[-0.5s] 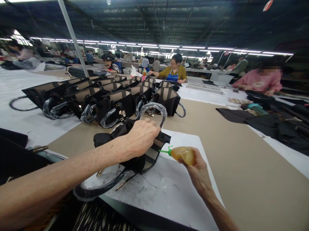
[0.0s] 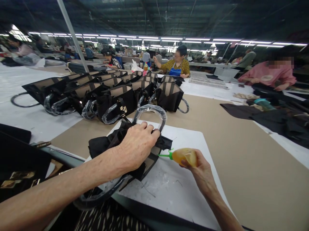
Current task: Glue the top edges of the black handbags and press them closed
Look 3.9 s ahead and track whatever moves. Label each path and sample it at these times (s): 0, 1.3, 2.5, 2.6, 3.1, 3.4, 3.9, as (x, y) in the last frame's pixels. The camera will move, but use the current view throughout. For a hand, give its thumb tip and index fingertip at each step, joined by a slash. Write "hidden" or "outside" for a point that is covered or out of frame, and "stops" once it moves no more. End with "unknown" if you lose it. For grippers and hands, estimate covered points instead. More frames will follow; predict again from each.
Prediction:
black and tan handbag: (133, 149) (131, 158) stops
yellow glue bottle with green nozzle: (184, 157) (182, 171) (185, 181) (184, 180) (189, 185) (183, 183) (185, 195)
left hand: (147, 141)/(155, 136) (141, 151)/(152, 142) (144, 150)/(152, 142) (144, 150)/(153, 142) (146, 150)/(153, 142) (145, 150)/(153, 142) (143, 148)/(153, 141)
right hand: (183, 158)/(185, 152) (183, 171)/(181, 164) (186, 180)/(182, 172) (185, 179)/(181, 172) (188, 182)/(184, 177) (183, 180)/(180, 175) (186, 192)/(186, 184)

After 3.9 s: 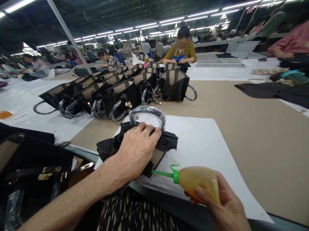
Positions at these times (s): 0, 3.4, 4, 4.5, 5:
yellow glue bottle with green nozzle: (197, 183) hidden hidden hidden (150, 166)

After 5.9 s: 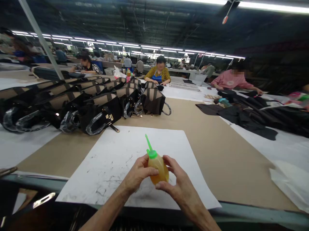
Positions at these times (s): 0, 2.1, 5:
yellow glue bottle with green nozzle: (157, 169) (215, 134) hidden
left hand: (156, 172)/(159, 161) (165, 149)/(160, 154) (71, 112)/(69, 112)

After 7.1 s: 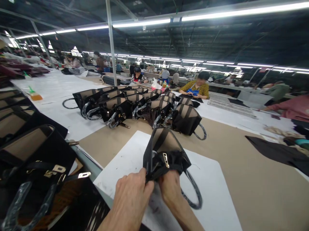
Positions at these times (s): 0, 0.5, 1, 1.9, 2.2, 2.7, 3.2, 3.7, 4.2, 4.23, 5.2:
black and tan handbag: (165, 157) (165, 159) (165, 160) (179, 179) (181, 178) (182, 178) (182, 176) (180, 175) (176, 182) (177, 182) (175, 172)

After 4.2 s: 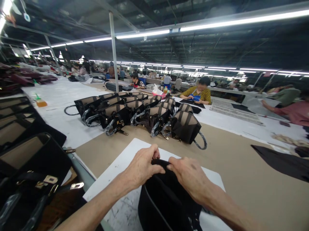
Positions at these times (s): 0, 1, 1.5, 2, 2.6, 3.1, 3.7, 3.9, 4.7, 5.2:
black and tan handbag: (168, 199) (167, 186) (170, 187) (172, 185) (171, 183) (171, 184) (170, 186) (169, 180) (170, 180) (170, 177)
left hand: (162, 171)/(157, 159) (155, 160)/(159, 161) (157, 157)/(159, 160) (158, 161)/(159, 161) (156, 155)/(157, 156) (158, 153)/(162, 148) (158, 153)/(161, 147) (162, 140)/(161, 139) (170, 153)/(171, 153) (171, 150)/(170, 154)
right hand: (170, 163)/(172, 169) (174, 160)/(178, 168) (173, 160)/(176, 167) (176, 158)/(177, 164) (168, 156)/(170, 159) (168, 152)/(171, 158) (161, 154)/(161, 156) (172, 149)/(175, 155) (186, 158)/(188, 168) (178, 155)/(181, 158)

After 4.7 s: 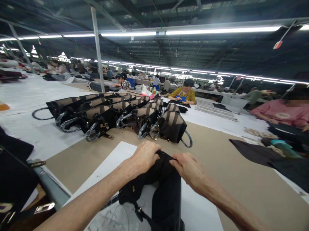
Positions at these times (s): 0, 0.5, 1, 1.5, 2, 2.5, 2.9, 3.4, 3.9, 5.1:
black and tan handbag: (157, 186) (156, 183) (156, 182) (155, 184) (160, 186) (161, 186) (160, 186) (159, 187) (158, 195) (173, 197)
left hand: (157, 157)/(158, 156) (157, 153)/(157, 158) (158, 154)/(159, 158) (148, 168)/(148, 151) (146, 167)/(147, 165) (153, 163)/(150, 170) (154, 164)/(148, 171) (139, 172)/(141, 167) (137, 168)/(142, 172) (134, 169)/(134, 154)
right hand: (172, 160)/(175, 170) (165, 158)/(168, 160) (165, 155)/(164, 158) (164, 154)/(166, 162) (177, 163)/(181, 172) (176, 164)/(170, 165) (167, 160)/(171, 168) (167, 159)/(166, 165) (147, 164)/(150, 171) (157, 162)/(155, 168)

